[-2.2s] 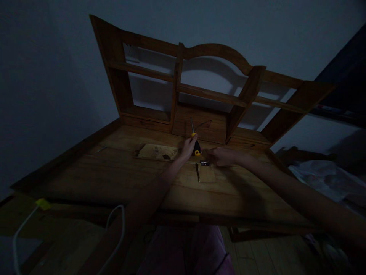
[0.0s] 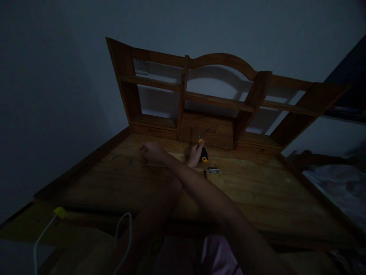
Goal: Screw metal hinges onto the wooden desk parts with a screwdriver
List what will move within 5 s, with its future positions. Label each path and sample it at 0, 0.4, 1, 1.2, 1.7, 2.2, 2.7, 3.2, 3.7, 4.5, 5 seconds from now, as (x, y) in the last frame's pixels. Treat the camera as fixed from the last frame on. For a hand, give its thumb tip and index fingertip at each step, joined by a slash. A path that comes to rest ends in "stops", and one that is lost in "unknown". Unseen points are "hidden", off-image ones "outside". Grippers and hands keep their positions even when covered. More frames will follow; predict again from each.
yellow and black screwdriver: (202, 147) (201, 148) (204, 150) (204, 150) (204, 148) (207, 157) (207, 160) (213, 159) stops
small wooden board with metal hinge: (214, 177) (214, 177) (214, 177) (214, 180) (222, 166) (230, 151) (222, 150) (219, 151) stops
left hand: (203, 139)/(204, 150) (204, 140)/(205, 148) (205, 142)/(204, 151) (206, 143)/(204, 151) (206, 143)/(203, 151) (208, 160)/(209, 154) (211, 160)/(209, 160) (211, 150)/(210, 147) (210, 150)/(209, 148) (209, 149)/(208, 152) (210, 149)/(208, 152)
right hand: (141, 155)/(140, 152) (211, 143)/(208, 144) (214, 174)/(217, 173) (214, 179)/(222, 184) unknown

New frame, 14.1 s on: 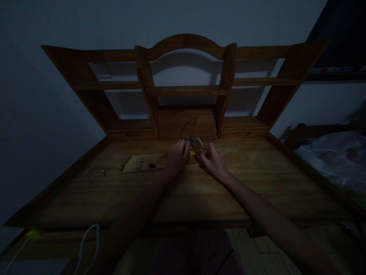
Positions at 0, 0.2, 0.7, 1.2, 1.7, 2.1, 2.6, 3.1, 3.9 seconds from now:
left hand: (188, 144)/(188, 147) (188, 144)/(189, 147) (188, 144)/(187, 148) (189, 144)/(187, 147) (187, 143)/(187, 146) (187, 143)/(188, 141) (188, 144)/(187, 145) (188, 144)/(188, 144) (187, 143)/(190, 140)

